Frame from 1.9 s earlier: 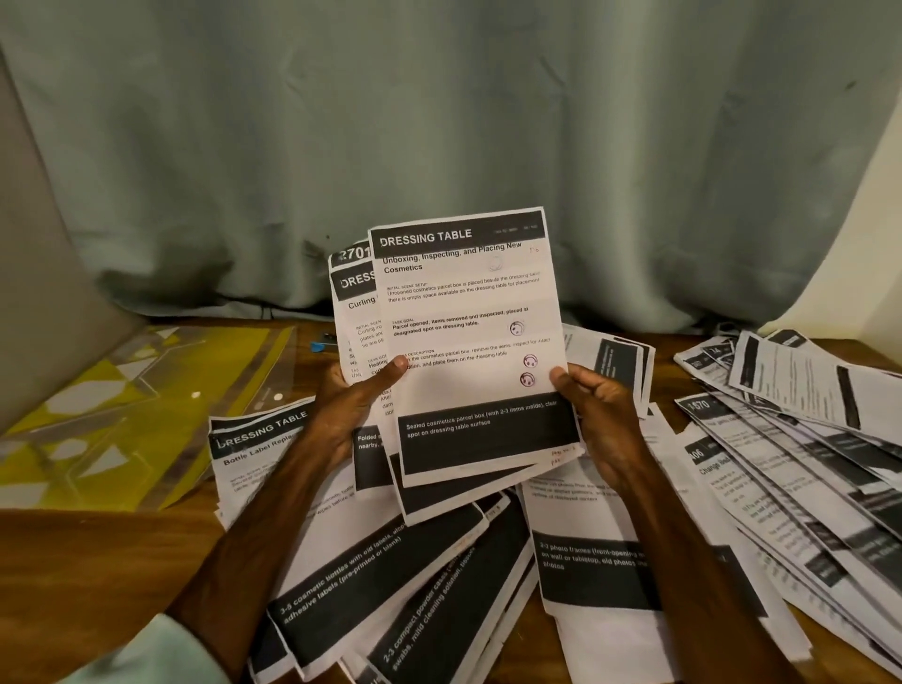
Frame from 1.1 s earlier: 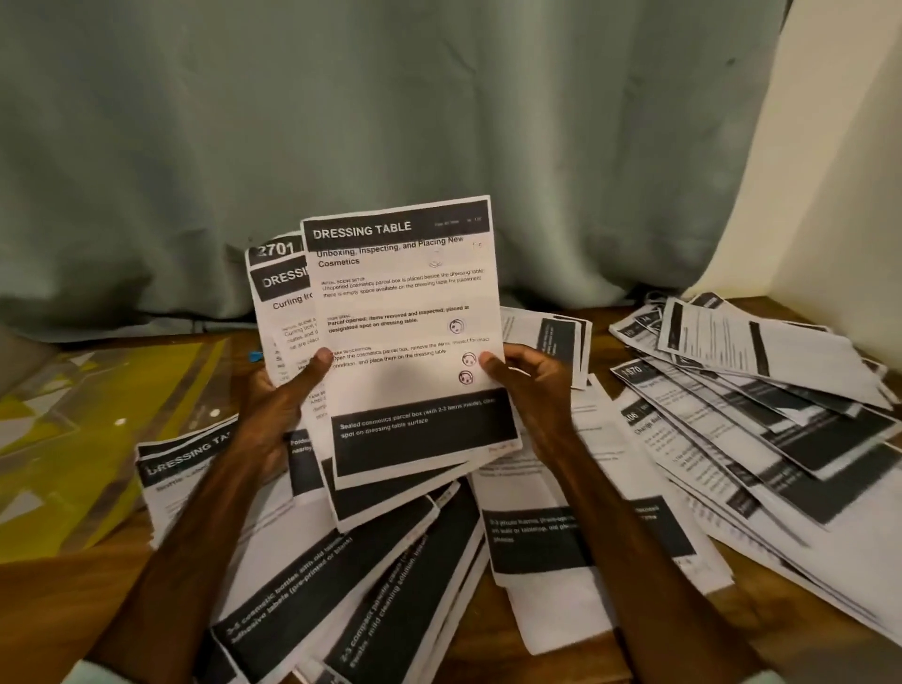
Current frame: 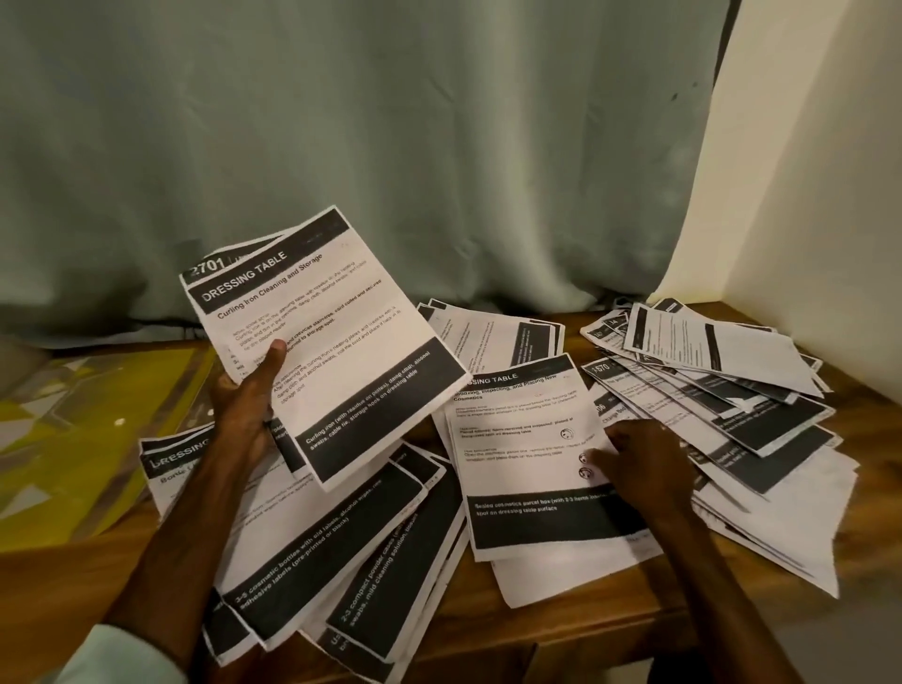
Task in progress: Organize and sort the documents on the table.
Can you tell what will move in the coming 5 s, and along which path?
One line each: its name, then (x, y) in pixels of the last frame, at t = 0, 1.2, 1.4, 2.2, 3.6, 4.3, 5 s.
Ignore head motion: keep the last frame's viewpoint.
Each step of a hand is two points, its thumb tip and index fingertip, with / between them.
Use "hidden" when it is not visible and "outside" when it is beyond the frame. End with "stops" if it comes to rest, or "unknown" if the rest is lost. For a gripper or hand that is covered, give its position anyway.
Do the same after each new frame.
Dressing Table curling iron sheet: (328, 343) (438, 392) (484, 391) (549, 459) (521, 499) stops
2701 Living Room sheet: (214, 268) (344, 366) (363, 367) (377, 358) (403, 364) (440, 359) (440, 347)
left hand: (289, 349)/(272, 341) (347, 351)/(356, 357) (336, 349)/(342, 350) (324, 347)/(327, 347) (343, 354)/(349, 354) (350, 361)/(358, 350) (353, 362)/(356, 348)
right hand: (585, 454)/(598, 448) (517, 387)/(512, 379) (551, 390)/(546, 385) (590, 447)/(601, 431) (486, 414)/(483, 402) (517, 413)/(517, 405) (513, 402)/(513, 388)

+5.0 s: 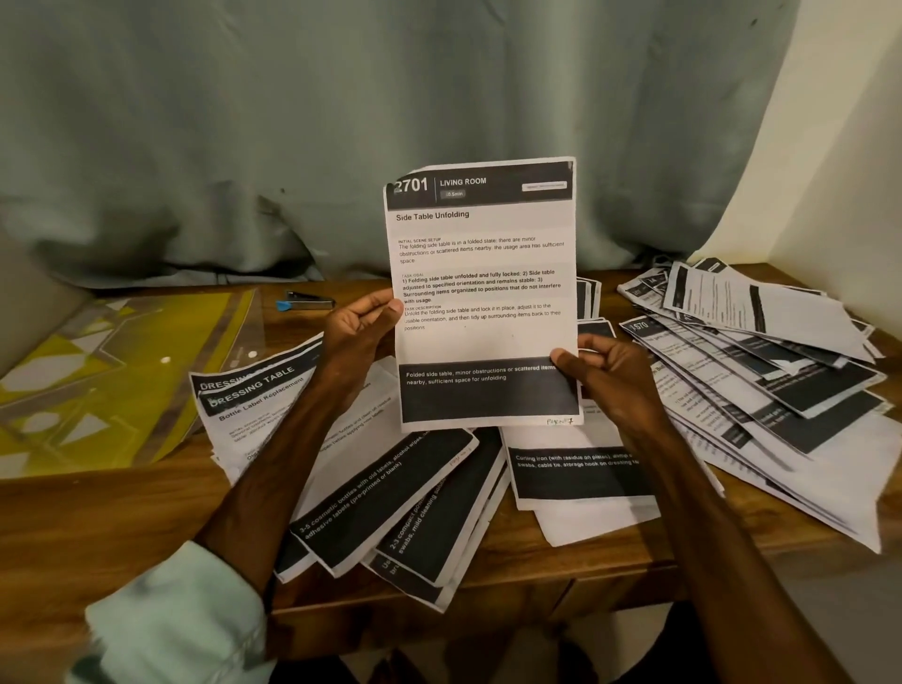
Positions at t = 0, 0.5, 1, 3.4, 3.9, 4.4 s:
2701 Living Room sheet: (485, 293) (483, 294) (544, 324) (597, 411) stops
left hand: (397, 306)/(399, 293) (395, 304)/(398, 290) (402, 306)/(411, 297) (386, 343)/(385, 338) (379, 328)/(380, 332) (371, 333)/(374, 326)
right hand: (558, 352)/(557, 338) (557, 348)/(553, 337) (610, 344)/(607, 332) (385, 418)/(415, 366) (392, 406)/(409, 366) (382, 399)/(402, 374)

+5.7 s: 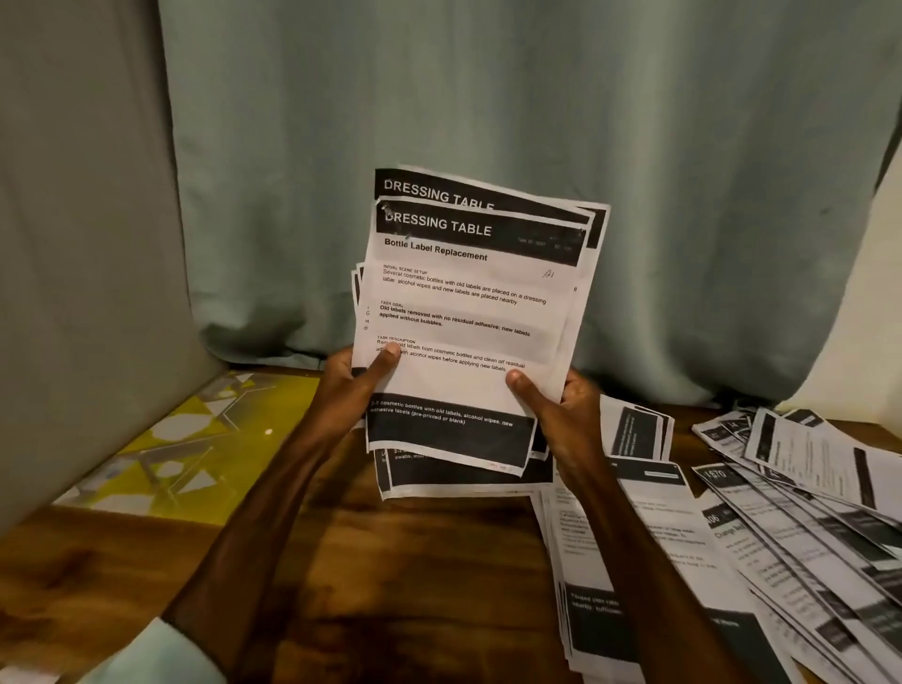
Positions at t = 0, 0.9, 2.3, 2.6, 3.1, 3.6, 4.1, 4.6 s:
Dressing Table bottle label sheet: (468, 333) (451, 489) (349, 516) (302, 512) hidden hidden hidden hidden
Dressing Table jewelry storage sheet: (472, 195) (546, 491) (486, 494) (455, 504) (374, 490) (381, 510) (363, 535) hidden
Dressing Table serum transfer sheet: hidden hidden (590, 558) (563, 561) (522, 510) (556, 468) (510, 494) (408, 473)
left hand: (395, 346)/(395, 344) (399, 435)/(400, 437) (358, 438)/(344, 427) (412, 459)/(398, 459) (327, 460)/(321, 462) (344, 473)/(324, 446) (438, 451)/(431, 454) (352, 449)/(353, 448)
right hand: (516, 378)/(524, 360) (526, 444)/(528, 437) (555, 456)/(559, 444) (537, 462)/(541, 457) (564, 462)/(566, 456) (616, 432)/(617, 427) (573, 444)/(571, 442) (576, 449)/(570, 443)

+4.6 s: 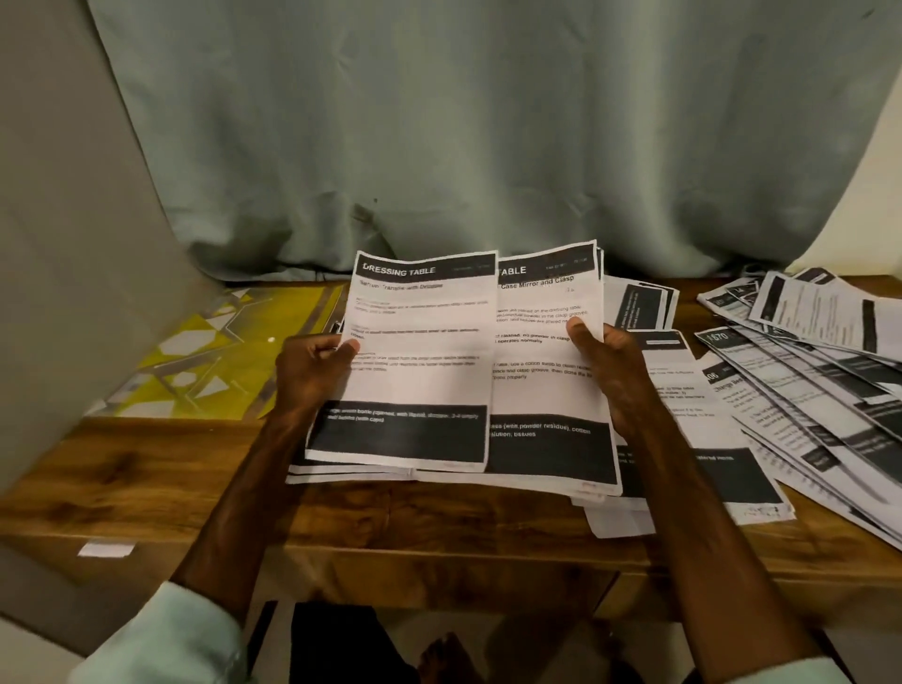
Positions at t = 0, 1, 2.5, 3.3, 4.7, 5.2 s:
Dressing Table serum transfer sheet: (411, 360) (335, 389) hidden hidden hidden hidden
Dressing Table compact powder sheet: (547, 367) (482, 376) (377, 403) (388, 370) stops
paper stack with 3800 Kitchen sheet: hidden hidden (658, 417) (619, 351) stops
paper bundle with Multi-Room sheet: (637, 303) (637, 303) (637, 303) (637, 303) (561, 207) (538, 308)
left hand: (355, 344)/(356, 344) (437, 354)/(430, 349) (475, 377)/(470, 359) (582, 360)/(574, 345) (491, 260)/(499, 281) (483, 298)/(474, 294)
right hand: (575, 318)/(569, 316) (551, 329)/(555, 322) (663, 389)/(693, 381) (623, 325)/(638, 308) (609, 240)/(626, 231) (583, 311)/(584, 308)

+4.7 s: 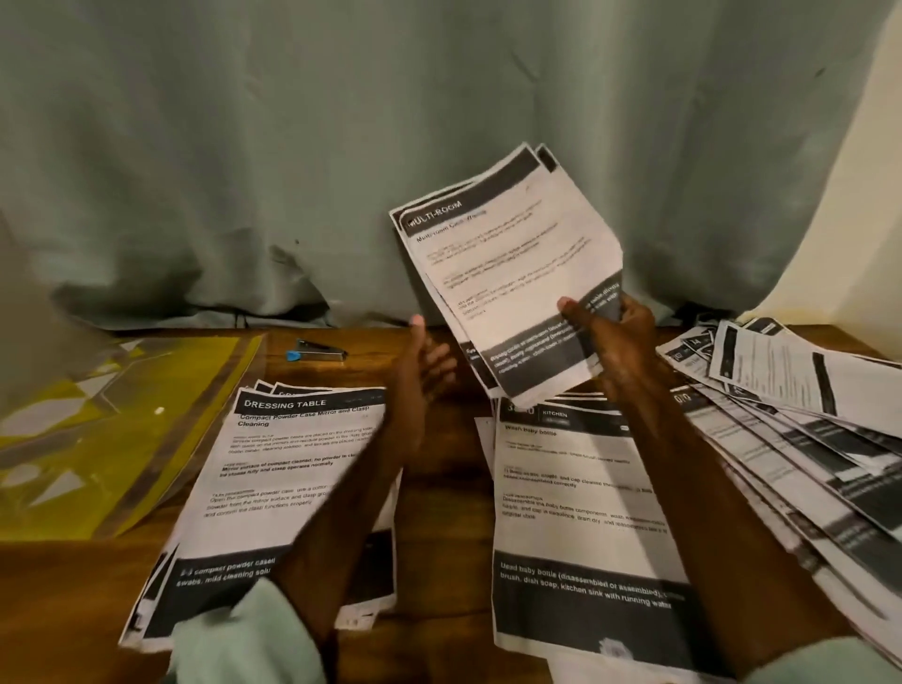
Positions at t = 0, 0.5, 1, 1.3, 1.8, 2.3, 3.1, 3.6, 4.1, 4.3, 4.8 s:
paper bundle with Multi-Room sheet: (510, 275) (484, 398) (511, 408) (509, 417) (515, 432) (516, 435) (503, 440) (473, 460) (495, 403) (493, 403) (458, 376)
left hand: (430, 321)/(443, 341) (423, 363)/(414, 355) (425, 370)/(421, 371) (394, 346)/(392, 349) (366, 331)/(381, 333) (375, 340)/(374, 342) (372, 334)/(382, 340) (355, 351)/(365, 343) (383, 326)/(400, 339) (434, 357)/(417, 350) (386, 332)/(375, 329)
right hand: (567, 300)/(585, 290) (539, 384)/(541, 375) (553, 386)/(558, 377) (544, 399)/(548, 384) (541, 406)/(544, 389) (546, 407)/(548, 390) (528, 391)/(535, 383) (495, 432)/(475, 394) (539, 371)/(554, 364) (535, 371)/(551, 362) (511, 374)/(514, 363)

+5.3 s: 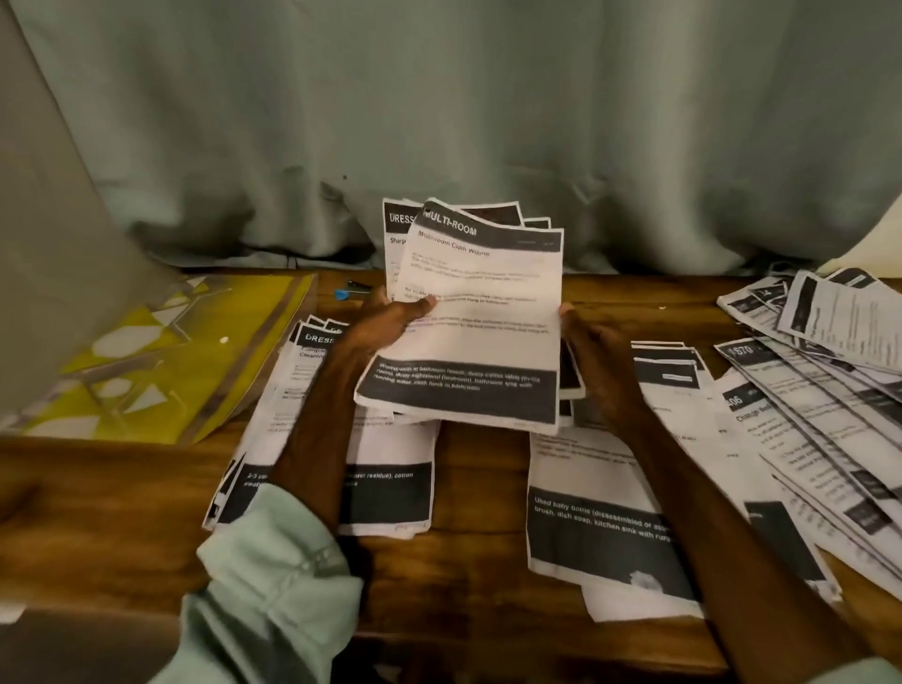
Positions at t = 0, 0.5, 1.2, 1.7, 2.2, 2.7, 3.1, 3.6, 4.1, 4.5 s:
paper stack with 3800 Kitchen sheet: (606, 487) (606, 487) (606, 487) (631, 469) (650, 463) (639, 355) (633, 316) (621, 334) (600, 405) (582, 420)
paper bundle with Multi-Room sheet: (472, 313) (360, 409) (320, 428) stops
left hand: (442, 303)/(432, 296) (342, 375)/(307, 352) (491, 396)/(470, 376) (596, 408)/(550, 386) (598, 406)/(583, 390) (563, 304)/(552, 288) (549, 268)/(529, 262) (546, 297)/(534, 292) (541, 326)/(539, 327) (518, 341)/(512, 334)
right hand: (566, 315)/(551, 330) (555, 324)/(539, 345) (620, 394)/(619, 401) (669, 455)/(699, 433) (668, 456)/(704, 429) (702, 339)/(711, 316) (708, 300)/(721, 274) (672, 336)/(689, 307) (658, 327)/(657, 303) (619, 361)/(623, 343)

